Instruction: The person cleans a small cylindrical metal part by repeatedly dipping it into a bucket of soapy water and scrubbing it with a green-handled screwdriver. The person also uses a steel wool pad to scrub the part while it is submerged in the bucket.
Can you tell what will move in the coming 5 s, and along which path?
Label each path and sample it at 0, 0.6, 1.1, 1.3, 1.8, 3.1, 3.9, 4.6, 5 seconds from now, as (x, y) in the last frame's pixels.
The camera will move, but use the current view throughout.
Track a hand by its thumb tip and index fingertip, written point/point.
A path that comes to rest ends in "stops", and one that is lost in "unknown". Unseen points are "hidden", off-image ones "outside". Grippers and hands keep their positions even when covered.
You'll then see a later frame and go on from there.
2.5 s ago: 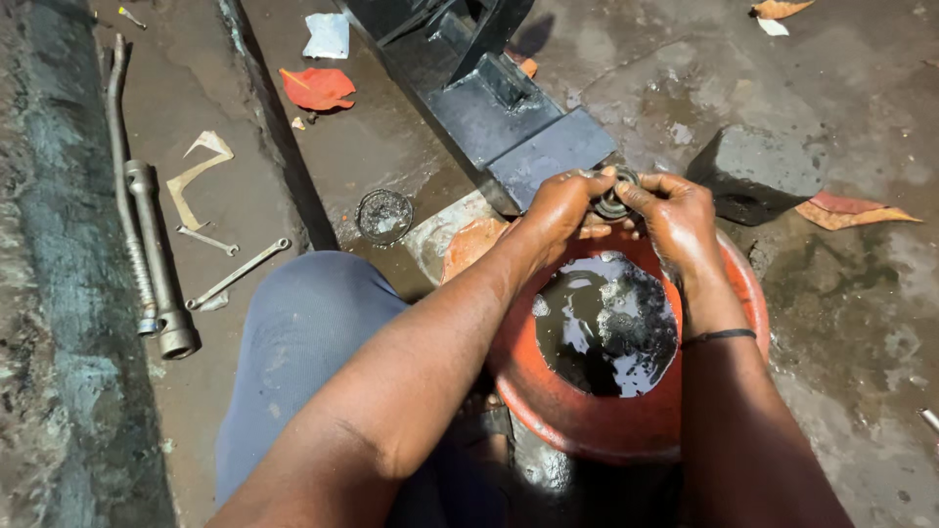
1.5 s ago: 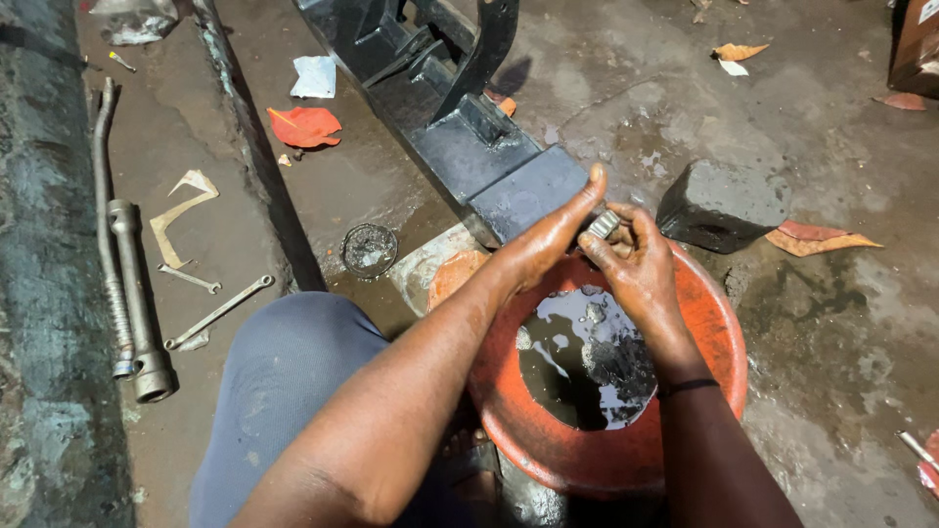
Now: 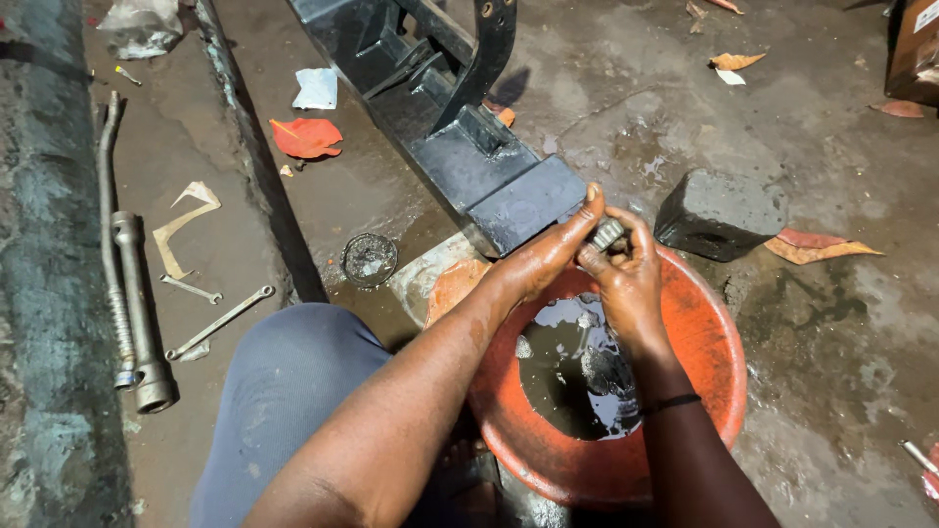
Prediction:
small metal roller bearing: (607, 235) (595, 242) (592, 233) (594, 226) (586, 234) (559, 267) (557, 293) (552, 314) (567, 297)
left hand: (594, 193)/(620, 252) (592, 190)/(622, 251) (558, 175)/(607, 217) (577, 209)/(598, 232) (573, 213)/(596, 224) (571, 231)/(573, 252) (566, 258)/(571, 280) (549, 293)/(569, 311) (576, 277)/(587, 286)
right hand: (585, 246)/(603, 215) (610, 231)/(599, 219) (567, 255)/(601, 207) (578, 247)/(609, 202) (597, 241)/(597, 218) (570, 373)/(599, 360) (581, 400)/(568, 358) (575, 292)/(566, 271) (557, 261)/(555, 262)

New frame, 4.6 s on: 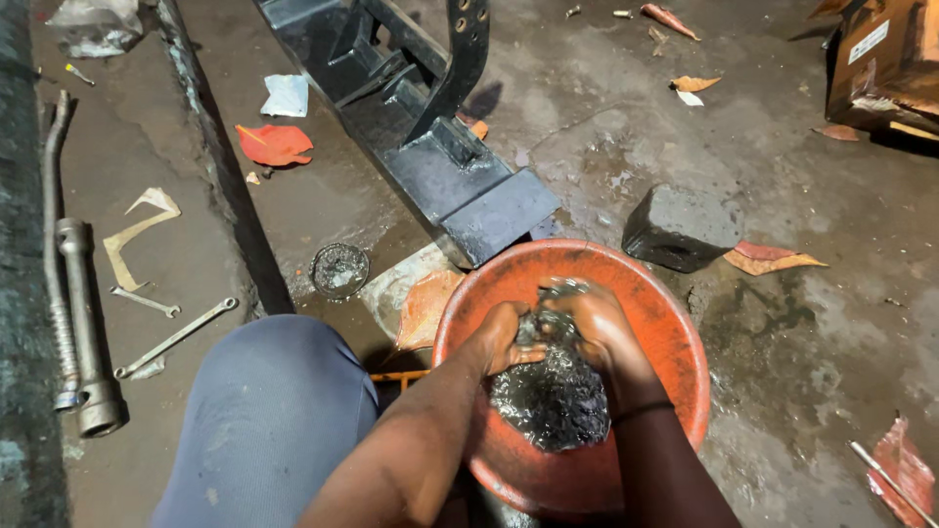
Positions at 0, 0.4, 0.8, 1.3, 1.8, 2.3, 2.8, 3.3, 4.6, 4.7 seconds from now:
small metal roller bearing: (531, 326) (545, 308) (543, 306) (550, 300) (566, 282) (579, 273) (574, 286) stops
left hand: (528, 304)/(547, 322) (555, 288)/(565, 298) (539, 275)/(562, 297) (545, 269)/(560, 289) (573, 250)/(587, 264) (579, 233)/(603, 263) (582, 269)/(587, 289) (571, 241)/(593, 259) (567, 229)/(584, 265) (567, 231)/(600, 261)
right hand: (554, 303)/(545, 283) (537, 273)/(535, 274) (587, 311)/(592, 311) (585, 333)/(581, 343) (543, 291)/(561, 265) (570, 277)/(572, 268) (558, 297)/(565, 269) (557, 289)/(577, 269) (548, 307)/(581, 263) (550, 303)/(577, 262)

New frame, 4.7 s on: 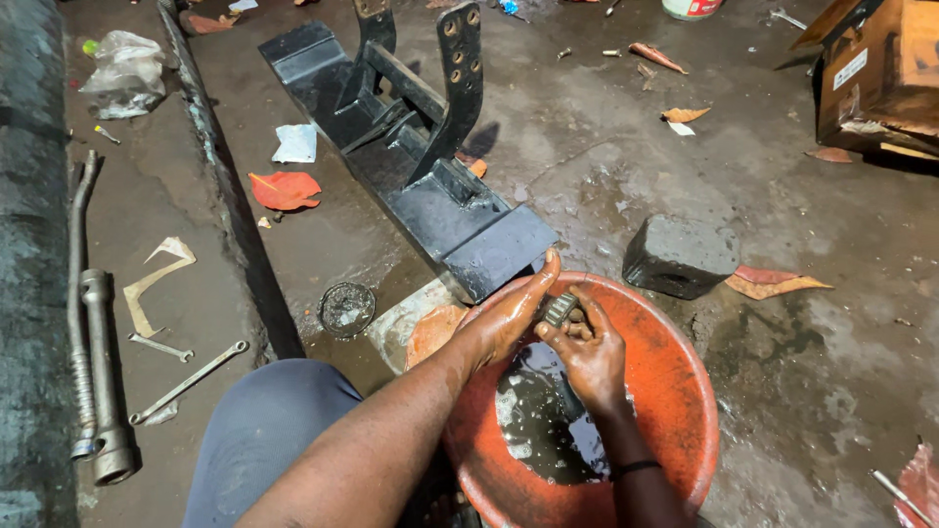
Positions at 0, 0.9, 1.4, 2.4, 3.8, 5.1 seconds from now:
small metal roller bearing: (559, 309) (552, 317) (568, 327) (628, 372) (564, 314) (530, 283)
green-handled screwdriver: hidden hidden hidden hidden (461, 223) (593, 282)
left hand: (553, 258)/(587, 285) (558, 273)/(588, 306) (575, 303)/(585, 325) (159, 229)/(171, 228) (460, 256)/(451, 260) (519, 249)/(544, 269)
right hand: (541, 328)/(566, 287) (574, 301)/(563, 290) (588, 301)/(567, 304) (635, 342)/(627, 351) (540, 329)/(567, 276) (589, 289)/(582, 294)

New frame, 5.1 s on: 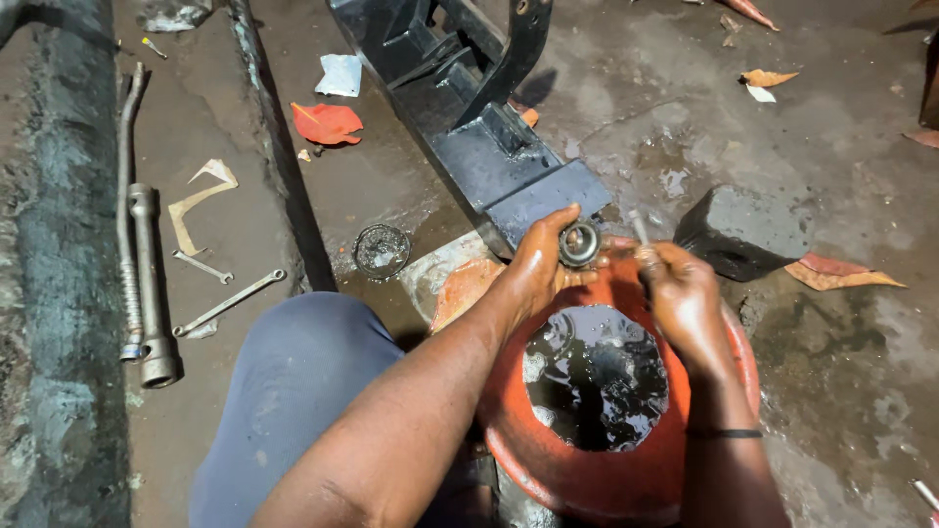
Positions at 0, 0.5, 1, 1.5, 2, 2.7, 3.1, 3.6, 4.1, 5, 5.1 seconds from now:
small metal roller bearing: (578, 243) (568, 230) (565, 227) (566, 235) (573, 243) (570, 238) (573, 242) (586, 242) (578, 238) (577, 248) (572, 247)
green-handled screwdriver: (648, 249) (644, 306) (611, 285) (608, 279) (633, 266) (627, 303) (649, 300) (645, 302) (652, 304) (645, 302) (647, 298)
left hand: (571, 206)/(595, 231) (562, 190)/(576, 216) (554, 196)/(563, 206) (557, 205)/(565, 215) (568, 207)/(597, 240) (559, 209)/(573, 221) (570, 207)/(580, 224) (582, 207)/(600, 240) (572, 210)/(594, 245) (574, 215)/(590, 251) (569, 215)/(585, 250)
right hand: (644, 256)/(634, 262) (610, 261)/(612, 257) (597, 254)/(597, 248) (600, 254)/(607, 266) (631, 251)/(624, 248) (606, 266)/(607, 259) (621, 264)/(614, 246) (622, 254)/(621, 241) (617, 257)/(619, 252) (616, 264)/(608, 247) (614, 257)/(605, 242)

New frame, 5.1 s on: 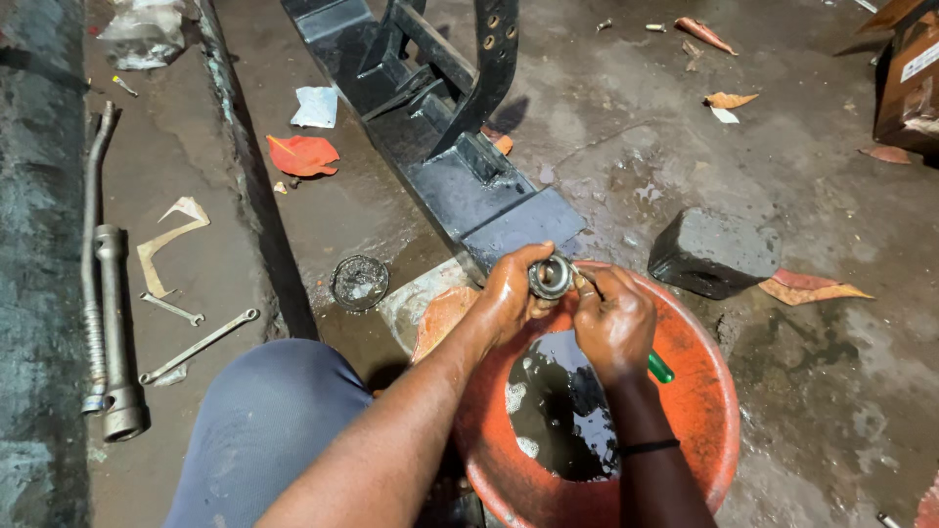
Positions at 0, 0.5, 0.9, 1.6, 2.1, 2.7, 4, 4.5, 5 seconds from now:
small metal roller bearing: (550, 276) (546, 280) (554, 273) (563, 273) (569, 262) (577, 269) (584, 288) (583, 287) (572, 263)
green-handled screwdriver: (625, 327) (626, 321) (617, 336) (644, 315) (625, 332) (652, 317) (633, 292) (758, 248) (664, 272)
left hand: (545, 245)/(562, 279) (551, 247)/(569, 288) (546, 242)/(557, 261) (570, 262)/(570, 268) (563, 253)/(578, 270) (571, 262)/(582, 276) (582, 275)/(588, 284) (583, 274)/(586, 284) (564, 255)/(571, 260)
right hand: (590, 287)/(581, 272) (584, 284)/(574, 270) (583, 285)/(582, 277) (602, 282)/(596, 275) (601, 276)/(598, 264) (618, 283)/(607, 258) (606, 265)/(602, 256) (662, 202)/(711, 205) (640, 245)/(648, 233)

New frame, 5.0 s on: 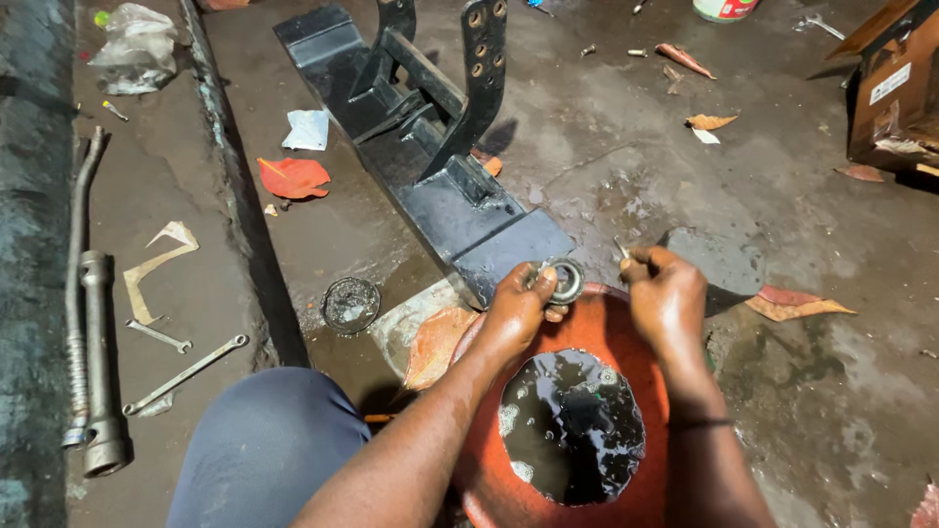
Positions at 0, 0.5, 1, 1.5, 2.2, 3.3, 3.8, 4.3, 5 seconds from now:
small metal roller bearing: (562, 280) (557, 276) (568, 283) (570, 290) (564, 276) (566, 294) (577, 307) (565, 296) (555, 268)
green-handled screwdriver: (653, 289) (645, 330) (656, 325) (660, 303) (657, 327) (653, 326) (643, 291) (690, 270) (635, 326)
left hand: (555, 272)/(561, 277) (552, 269)/(560, 272) (557, 274)/(567, 283) (564, 283)/(570, 292) (555, 270)/(569, 275) (564, 283)/(571, 294) (578, 301)/(592, 294) (568, 293)/(570, 298) (555, 284)/(556, 276)
right hand: (629, 263)/(636, 251) (605, 296)/(601, 290) (601, 300)/(593, 280) (609, 294)/(591, 272) (619, 292)/(604, 265) (606, 295)/(593, 278) (613, 273)/(609, 265) (640, 231)/(645, 222) (604, 284)/(601, 273)

